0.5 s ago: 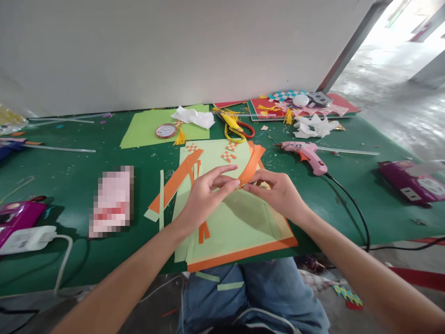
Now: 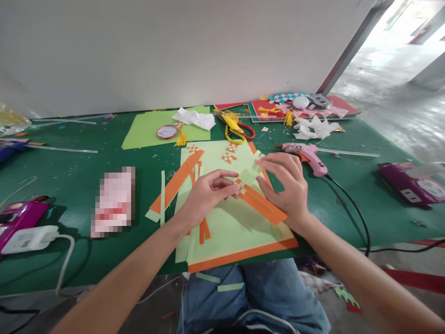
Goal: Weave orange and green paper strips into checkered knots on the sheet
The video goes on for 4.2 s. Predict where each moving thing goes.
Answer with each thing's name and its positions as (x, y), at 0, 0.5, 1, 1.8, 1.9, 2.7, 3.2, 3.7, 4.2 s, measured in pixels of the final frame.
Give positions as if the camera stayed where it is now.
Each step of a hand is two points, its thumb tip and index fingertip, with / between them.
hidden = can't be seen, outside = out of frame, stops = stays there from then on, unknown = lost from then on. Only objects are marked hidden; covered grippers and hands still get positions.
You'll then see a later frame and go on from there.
woven orange and green paper strips: (241, 187) (241, 187) (242, 189) (243, 192) (243, 192) (234, 182) (191, 154) (191, 153) (199, 160)
scissors with red and yellow handles: (235, 126) (235, 126) (235, 126) (235, 126) (235, 126) (235, 126) (235, 126) (226, 125) (223, 123)
yellow utility knife: (229, 121) (229, 121) (229, 121) (229, 121) (229, 121) (229, 121) (229, 121) (229, 121) (217, 111)
left hand: (243, 186)/(239, 177) (245, 192)/(236, 186) (243, 190)/(224, 199) (239, 195)/(234, 201) (239, 195)/(233, 201) (238, 184)/(225, 194) (200, 158)/(195, 163) (196, 156)/(193, 161) (202, 159)/(202, 162)
right hand: (261, 175)/(254, 169) (246, 186)/(249, 191) (249, 189)/(248, 190) (251, 193)/(250, 198) (252, 193)/(250, 198) (265, 181)/(259, 181) (264, 173)/(263, 178) (227, 131)/(232, 128) (215, 119)/(216, 108)

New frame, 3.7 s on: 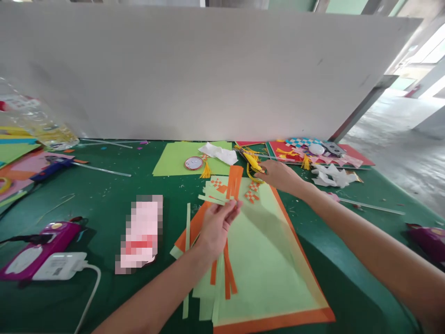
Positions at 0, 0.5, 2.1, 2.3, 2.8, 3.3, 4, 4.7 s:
woven orange and green paper strips: (230, 196) (236, 204) (256, 224) (256, 222) (254, 224) (256, 227) (262, 231) (263, 231)
scissors with red and yellow handles: (256, 168) (251, 163) (337, 265) (317, 273) (319, 267) (312, 273) stops
yellow utility knife: (250, 160) (244, 151) (232, 166) stops
left hand: (236, 200)/(231, 203) (242, 204)/(238, 205) (260, 228)/(256, 235) (261, 230)/(256, 234) (259, 227)/(251, 230) (264, 233)/(256, 231) (269, 238)/(260, 234) (267, 235)/(254, 244)
right hand: (257, 173)/(260, 169) (244, 159)/(244, 148) (312, 265)/(310, 241) (301, 276)/(296, 246) (302, 271)/(298, 245) (296, 277)/(293, 248) unknown

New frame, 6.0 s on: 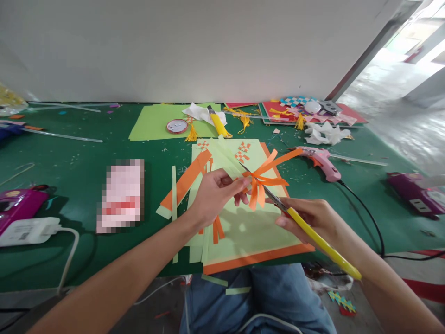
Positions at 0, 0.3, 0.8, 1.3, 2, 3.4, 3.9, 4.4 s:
woven orange and green paper strips: (248, 177) (248, 176) (247, 177) (251, 188) (260, 193) (246, 173) stops
scissors with red and yellow handles: (286, 209) (285, 208) (300, 190) (325, 180) (309, 184) (300, 216) (300, 218) hidden
left hand: (251, 176)/(237, 189) (251, 177)/(242, 187) (251, 177)/(239, 188) (266, 193)/(251, 195) (247, 170)/(254, 195) (252, 179)/(241, 178) (252, 179)/(244, 179) (252, 176)/(241, 175)
right hand: (271, 221)/(275, 222) (271, 219)/(268, 214) (297, 196)/(279, 188) (316, 185)/(298, 179) (280, 196)/(286, 182) (286, 224)/(288, 211) (282, 226)/(287, 218) unknown

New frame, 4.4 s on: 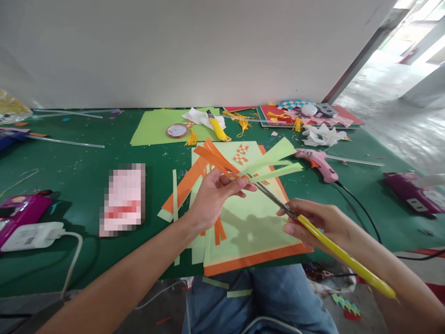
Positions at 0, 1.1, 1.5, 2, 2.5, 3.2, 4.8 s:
woven orange and green paper strips: (244, 176) (250, 177) (250, 177) (248, 178) (245, 177) (215, 161) (223, 163)
scissors with red and yellow handles: hidden (284, 199) (282, 200) (280, 201) (288, 191) (293, 216) (296, 216)
left hand: (250, 179)/(240, 178) (253, 181)/(250, 190) (254, 181)/(250, 191) (254, 184)/(249, 192) (247, 176)/(245, 186) (224, 160)/(221, 168) (229, 165)/(227, 170)

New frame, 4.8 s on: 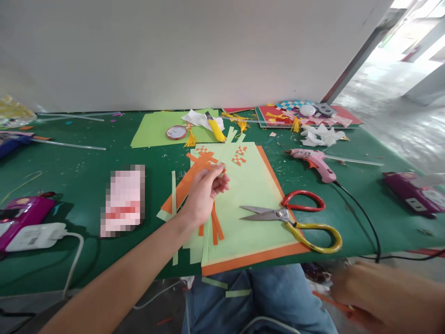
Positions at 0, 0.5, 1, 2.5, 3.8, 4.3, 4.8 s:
woven orange and green paper strips: (220, 164) (226, 167) (234, 169) (256, 202) (248, 198) stops
left hand: (225, 166)/(224, 172) (231, 168)/(229, 177) (239, 173)/(238, 183) (262, 202)/(258, 208) (250, 189)/(239, 201) (252, 191)/(243, 200) (253, 192)/(248, 199)

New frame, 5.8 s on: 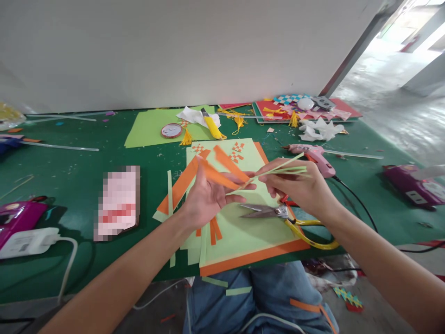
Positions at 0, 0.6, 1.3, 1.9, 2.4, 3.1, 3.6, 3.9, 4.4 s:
woven orange and green paper strips: (247, 183) (236, 177) stops
scissors with red and yellow handles: (288, 213) (288, 213) (289, 213) (297, 211) (291, 207) (279, 197) stops
left hand: (212, 156)/(240, 184) (239, 179)/(231, 168) (242, 180)/(236, 179) (239, 177)/(233, 178) (240, 179)/(227, 177) (242, 182)/(219, 183) stops
right hand: (258, 178)/(258, 181) (278, 185)/(272, 179) (297, 222)/(286, 203) (303, 219)/(300, 201) unknown

